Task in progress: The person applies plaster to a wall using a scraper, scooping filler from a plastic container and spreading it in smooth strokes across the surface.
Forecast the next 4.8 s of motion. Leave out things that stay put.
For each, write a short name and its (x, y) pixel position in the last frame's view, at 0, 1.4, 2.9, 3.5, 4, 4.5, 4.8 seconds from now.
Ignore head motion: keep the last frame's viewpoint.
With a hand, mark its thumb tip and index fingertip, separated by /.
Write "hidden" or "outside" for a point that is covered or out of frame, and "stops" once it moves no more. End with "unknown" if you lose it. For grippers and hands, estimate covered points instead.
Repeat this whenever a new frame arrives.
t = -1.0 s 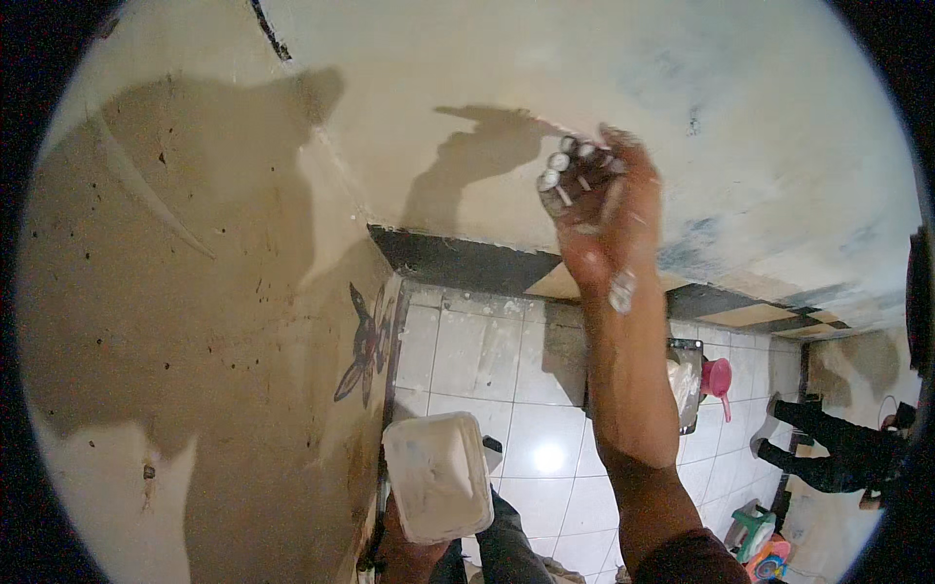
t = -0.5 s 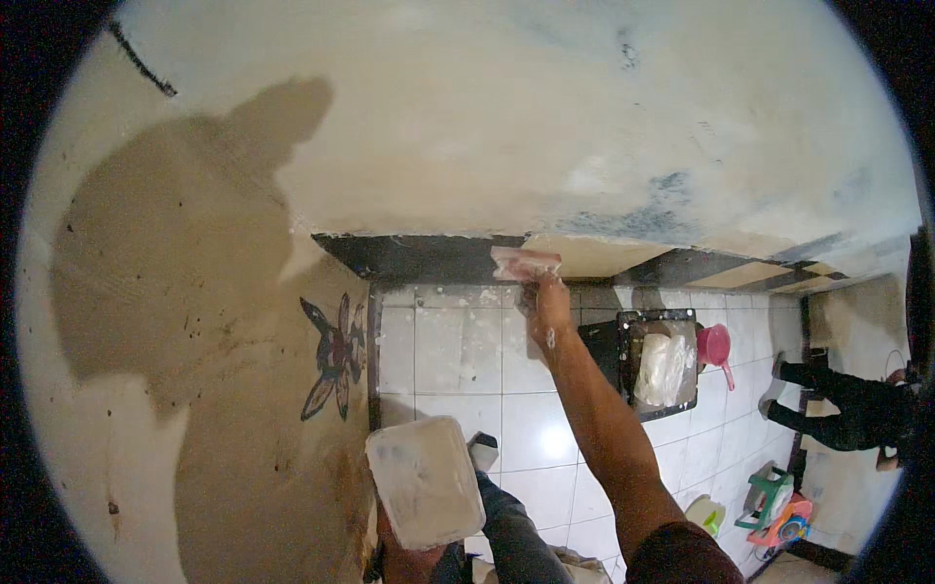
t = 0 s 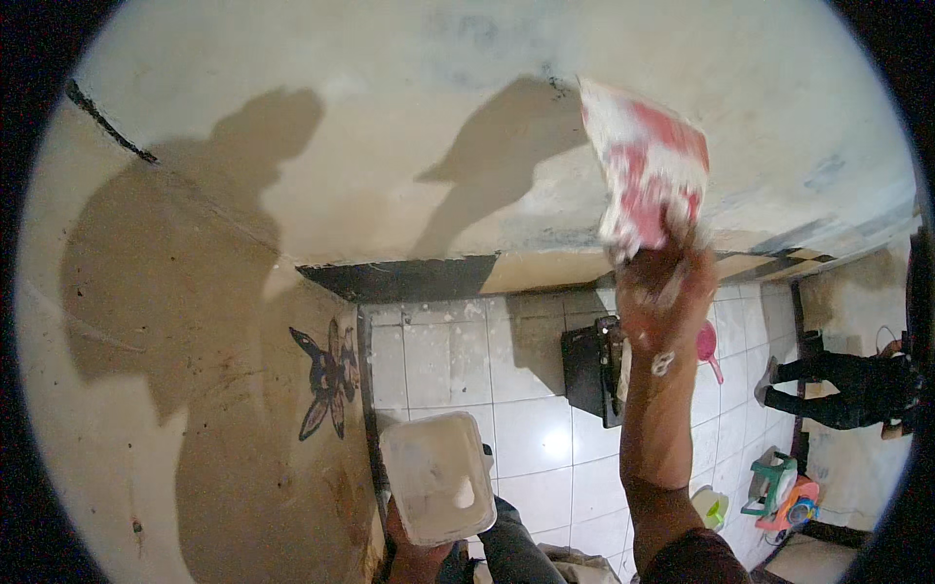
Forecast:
white plastic filler container: (437, 477) outside outside outside outside outside outside
red plaster-covered scraper: (646, 164) (704, 578) outside hidden outside hidden outside
left hand: (393, 478)/(436, 443) outside/(387, 562) outside outside outside outside outside/(615, 566)
right hand: (687, 203)/(666, 188) outside/(732, 565) unknown

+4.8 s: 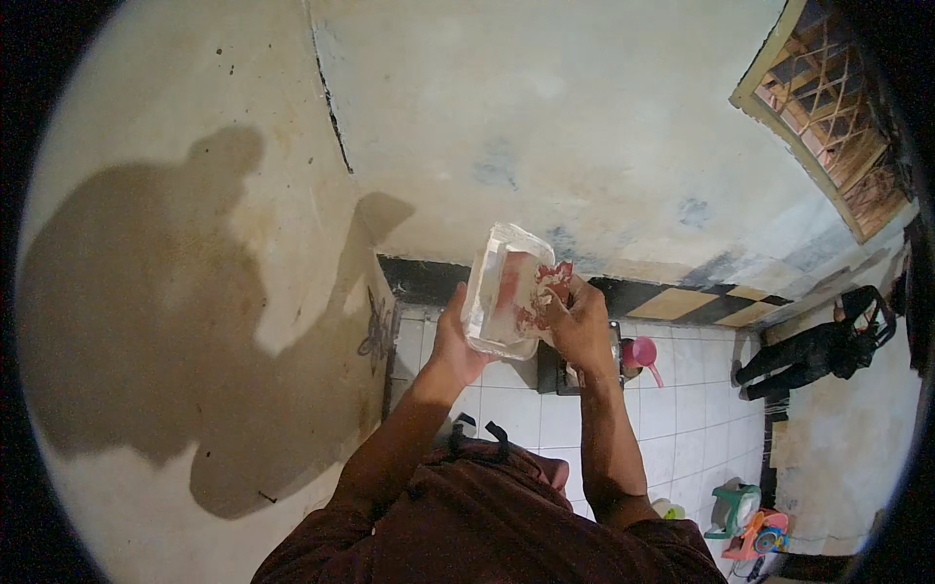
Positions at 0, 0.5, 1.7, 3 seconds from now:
red plaster-covered scraper: (526, 296) (527, 291) (543, 283) (550, 291)

